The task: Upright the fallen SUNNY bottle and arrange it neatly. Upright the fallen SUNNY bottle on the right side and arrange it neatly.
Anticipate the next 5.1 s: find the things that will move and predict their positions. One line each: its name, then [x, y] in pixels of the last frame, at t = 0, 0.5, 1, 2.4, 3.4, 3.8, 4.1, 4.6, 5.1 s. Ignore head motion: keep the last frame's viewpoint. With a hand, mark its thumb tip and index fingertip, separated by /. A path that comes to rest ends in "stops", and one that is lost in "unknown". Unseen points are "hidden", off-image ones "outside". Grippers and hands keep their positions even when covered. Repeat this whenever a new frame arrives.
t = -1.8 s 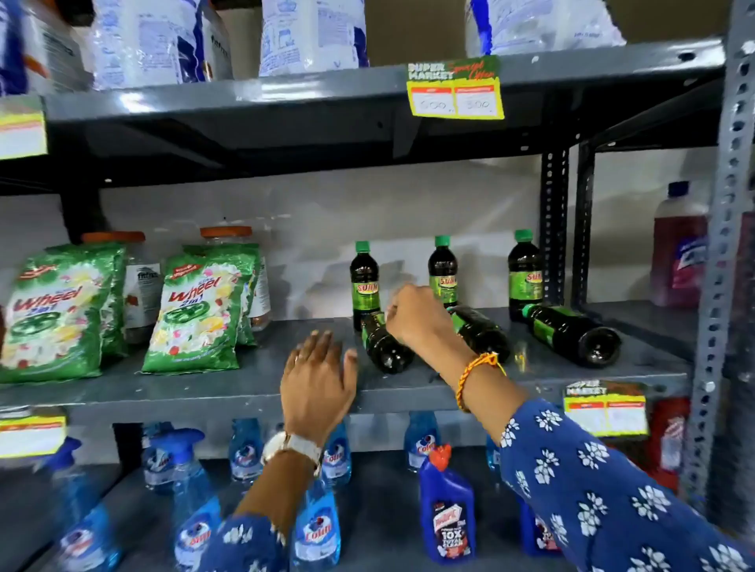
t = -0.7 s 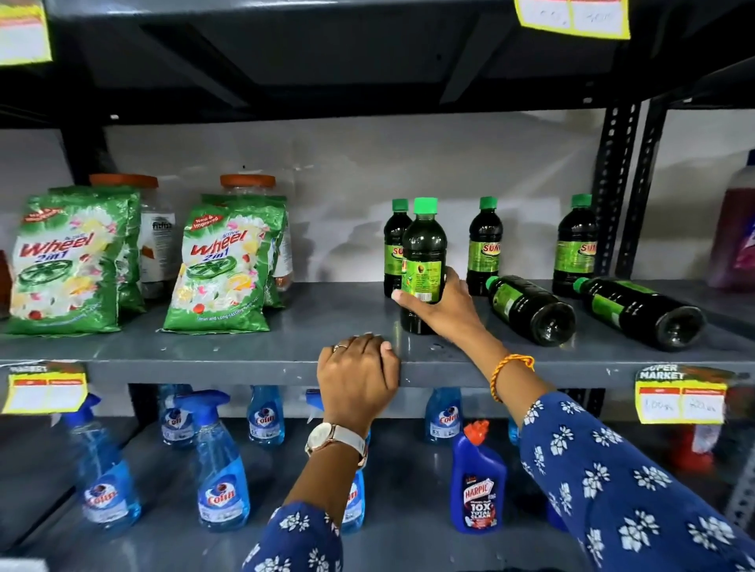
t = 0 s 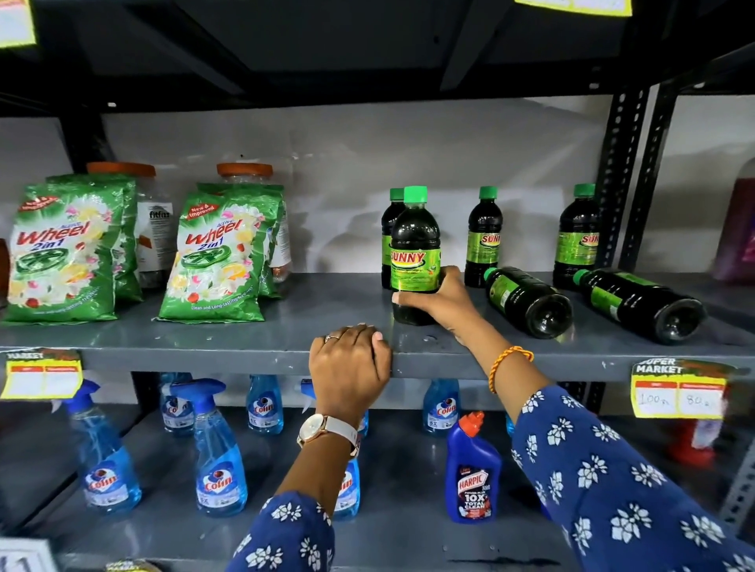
dark SUNNY bottle with green cap: [527, 301] [527, 301] [527, 301] [528, 258] [523, 258] [527, 261] [542, 269] [550, 270] [551, 272]
left hand: [374, 335]/[373, 347] [375, 334]/[374, 347] [374, 336]/[371, 354] [513, 343]/[501, 342] [515, 342]/[501, 340] [516, 345]/[502, 345] [518, 348]/[502, 351] [517, 347]/[503, 351] [652, 370]/[629, 358]
right hand: [395, 298]/[425, 276] [399, 300]/[415, 278] [403, 319]/[412, 290] [510, 275]/[528, 259] [507, 287]/[529, 268] [504, 292]/[533, 271] [521, 306]/[541, 281] [529, 309]/[550, 285] [612, 268]/[637, 260]

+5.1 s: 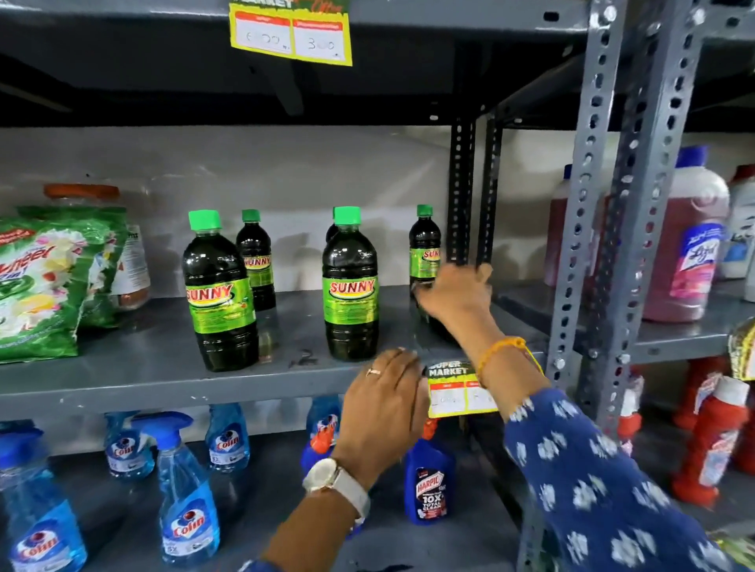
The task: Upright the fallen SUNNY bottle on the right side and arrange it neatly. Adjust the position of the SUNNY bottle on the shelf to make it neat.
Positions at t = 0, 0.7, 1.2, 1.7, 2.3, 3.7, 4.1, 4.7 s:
dark SUNNY bottle with green cap: [441, 314] [457, 273] [454, 272] [448, 272] [443, 272] [461, 282] stops
left hand: [422, 375]/[418, 365] [432, 345]/[414, 368] [431, 346]/[416, 365] [433, 343]/[416, 364] [430, 344]/[416, 362] [427, 329]/[418, 340] [256, 315]/[167, 294] [262, 333]/[199, 336]
right hand: [419, 282]/[444, 274] [440, 290]/[452, 276] [432, 307]/[459, 281] [440, 307]/[464, 281] [434, 309]/[455, 281] [452, 317]/[482, 282] [314, 313]/[362, 267] [318, 339]/[353, 300]

